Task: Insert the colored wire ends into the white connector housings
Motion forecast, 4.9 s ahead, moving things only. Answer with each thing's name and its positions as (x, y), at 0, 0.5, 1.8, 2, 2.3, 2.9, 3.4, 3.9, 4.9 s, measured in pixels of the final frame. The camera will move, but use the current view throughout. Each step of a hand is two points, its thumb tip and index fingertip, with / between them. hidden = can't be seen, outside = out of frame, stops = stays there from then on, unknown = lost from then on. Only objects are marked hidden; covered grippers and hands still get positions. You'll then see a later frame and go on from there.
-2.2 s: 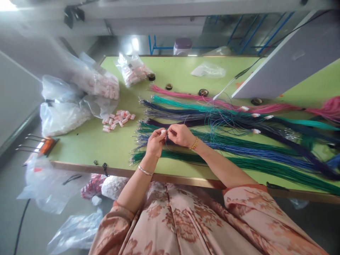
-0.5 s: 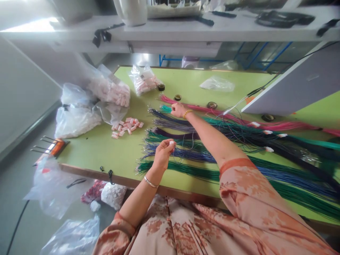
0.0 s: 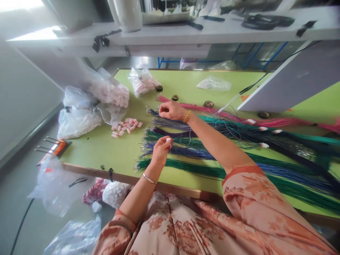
white connector housing: (168, 140) (169, 134) (173, 131) (175, 132) (171, 128) stops
teal wire: (160, 111) (174, 131) (176, 131) (178, 132) (191, 131) (189, 131) (189, 133) hidden hidden
pink wire: hidden hidden hidden hidden hidden (177, 104) (163, 96) (174, 125) (176, 129)
left hand: (172, 140)/(169, 138) (172, 134)/(169, 132) (176, 132)/(173, 130) (179, 132)/(176, 131) (175, 129)/(172, 127) stops
right hand: (160, 115)/(161, 116) (176, 133)/(176, 133) (178, 132)/(178, 134) (178, 133)/(178, 134) (184, 108)/(182, 110) (178, 105)/(179, 106) (163, 99)/(164, 100) (174, 126)/(176, 127) (177, 131)/(178, 132)

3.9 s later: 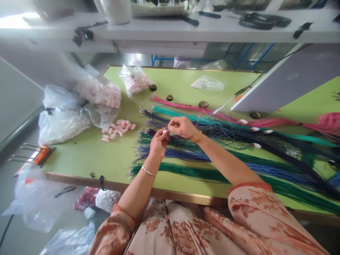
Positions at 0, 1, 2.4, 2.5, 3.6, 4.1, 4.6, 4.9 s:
white connector housing: (165, 132) (166, 132) (209, 120) (248, 115) (246, 130) stops
white connector housing: hidden hidden hidden hidden hidden hidden (111, 138) (114, 152)
pink wire: (169, 127) (171, 131) (197, 127) (229, 120) hidden hidden hidden hidden
left hand: (168, 132)/(165, 130) (169, 133)/(166, 130) (161, 128)/(162, 124) (159, 129)/(161, 125) (122, 128)/(131, 125) (111, 141)/(113, 136) (118, 145)/(118, 139) (118, 152)/(117, 147)
right hand: (169, 129)/(171, 130) (172, 133)/(173, 134) (207, 129)/(211, 118) (241, 122)/(251, 112) (180, 163)/(179, 164) (167, 162)/(166, 163) (157, 167)/(155, 164) (138, 167)/(137, 164)

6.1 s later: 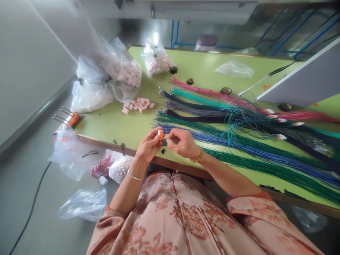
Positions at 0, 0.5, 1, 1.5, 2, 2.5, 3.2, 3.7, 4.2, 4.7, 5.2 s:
white connector housing: (160, 134) (161, 135) (162, 136) (162, 141) (162, 142) (163, 142) (163, 143) (161, 138) (165, 138) (166, 137) (169, 138)
blue wire: hidden hidden hidden hidden hidden (173, 130) (164, 120) (164, 135) (171, 138) stops
left hand: (160, 136)/(160, 129) (163, 138)/(162, 131) (165, 137)/(162, 133) (165, 143)/(161, 138) (165, 143)/(163, 139) (165, 144)/(164, 140) (165, 144)/(164, 140) (163, 139)/(162, 135) (166, 139)/(164, 135) (169, 140)/(166, 135) (172, 138)/(168, 136)
right hand: (168, 141)/(171, 143) (170, 143)/(172, 145) (166, 142)/(169, 144) (166, 147)/(168, 150) (181, 129)/(181, 130) (176, 132)/(177, 132) (166, 125)/(167, 126) (166, 138)/(167, 138) (172, 141)/(174, 142) (171, 141)/(175, 144) (173, 141)/(176, 145)

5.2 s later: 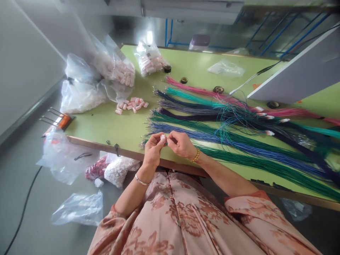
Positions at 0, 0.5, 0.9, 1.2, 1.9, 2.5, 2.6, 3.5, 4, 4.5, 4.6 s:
white connector housing: (163, 137) (163, 133) (162, 133) (162, 134) (161, 131) (164, 132) (165, 132) (169, 131) (166, 129) stops
green wire: hidden hidden (172, 120) (169, 112) (167, 127) (169, 133) (170, 133) (172, 133) hidden hidden hidden
left hand: (166, 138)/(163, 135) (167, 133)/(164, 131) (165, 133)/(163, 132) (165, 133)/(163, 132) (164, 133)/(161, 129) (166, 135)/(164, 129) (167, 135)/(164, 129) (173, 133)/(169, 130) (169, 129)/(167, 127) stops
right hand: (167, 141)/(170, 144) (172, 123)/(172, 126) (173, 119)/(172, 120) (169, 115)/(169, 116) (168, 131)/(170, 132) (172, 137)/(174, 139) (172, 137)/(174, 139) (172, 137)/(174, 140) (178, 117)/(179, 117) (181, 113)/(181, 114) (180, 113)/(181, 114)

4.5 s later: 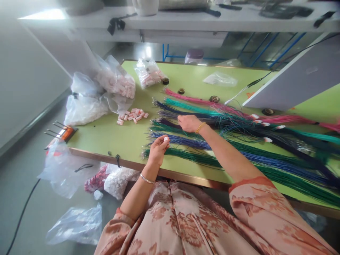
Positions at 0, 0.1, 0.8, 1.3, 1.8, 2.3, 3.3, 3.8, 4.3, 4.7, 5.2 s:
dark purple wire: hidden hidden (167, 115) (159, 117) (170, 136) (172, 139) (174, 139) (185, 141) hidden hidden hidden
gray wire: hidden hidden hidden hidden hidden hidden hidden hidden (178, 113) (182, 110) (167, 118)
right hand: (180, 123)/(180, 123) (180, 123)/(180, 124) (170, 119)/(169, 119) (161, 120)/(160, 121) (172, 138)/(173, 139) (174, 142)/(175, 142) (173, 141)/(176, 144) (180, 118)/(180, 119) (179, 117)/(177, 117) (183, 113)/(183, 113) (169, 122)/(169, 122)

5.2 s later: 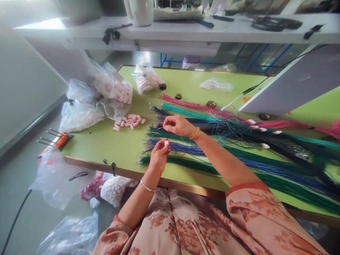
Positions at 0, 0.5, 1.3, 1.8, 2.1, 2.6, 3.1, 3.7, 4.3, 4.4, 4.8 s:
white connector housing: (166, 143) (167, 142) (170, 142) (170, 141) (171, 141) (171, 134) stops
gray wire: (164, 125) (173, 140) (173, 143) (173, 142) (174, 141) hidden hidden hidden hidden hidden hidden
left hand: (169, 144)/(167, 141) (170, 143)/(167, 139) (173, 143)/(170, 140) (174, 141)/(170, 139) (175, 140)/(171, 138) (174, 136)/(171, 133) stops
right hand: (165, 129)/(165, 130) (175, 143)/(177, 144) (174, 145)/(177, 147) (174, 143)/(176, 146) (176, 144)/(177, 147) (180, 122)/(179, 124) (176, 115)/(176, 117) (177, 113)/(177, 113) (168, 114)/(166, 112) (168, 111)/(167, 111) unknown

